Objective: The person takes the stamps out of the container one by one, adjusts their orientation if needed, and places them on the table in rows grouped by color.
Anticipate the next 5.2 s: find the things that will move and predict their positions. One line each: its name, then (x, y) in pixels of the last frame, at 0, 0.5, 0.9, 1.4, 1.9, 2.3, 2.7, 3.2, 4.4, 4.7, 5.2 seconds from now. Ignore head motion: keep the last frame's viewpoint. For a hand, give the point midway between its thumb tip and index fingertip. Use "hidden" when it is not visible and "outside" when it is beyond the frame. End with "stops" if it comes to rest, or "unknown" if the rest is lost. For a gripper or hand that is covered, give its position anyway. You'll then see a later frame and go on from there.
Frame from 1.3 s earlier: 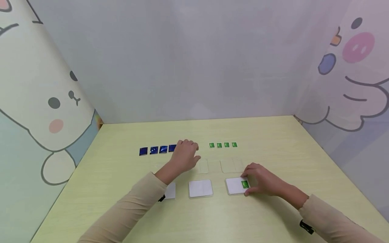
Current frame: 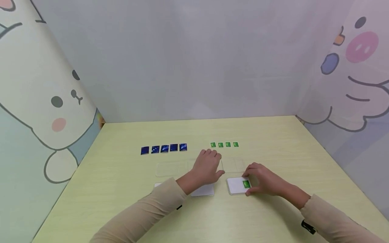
left hand: (222, 167) (230, 172) (235, 176) (241, 181) (245, 185) (246, 186) (247, 185) (247, 185) (245, 185) (244, 184) (242, 183)

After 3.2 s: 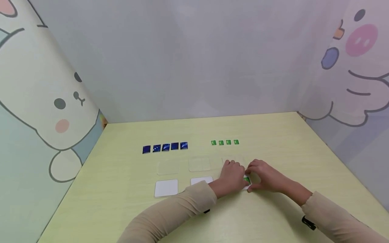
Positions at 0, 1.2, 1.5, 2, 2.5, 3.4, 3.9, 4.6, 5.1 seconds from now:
small green stamp: (247, 180) (244, 178) (241, 178) (240, 177) (239, 177) (228, 178) (222, 175) (219, 173) (216, 171)
left hand: (248, 182) (245, 182) (244, 181) (242, 180) (239, 179) (228, 177) (222, 175) (218, 172) (215, 170)

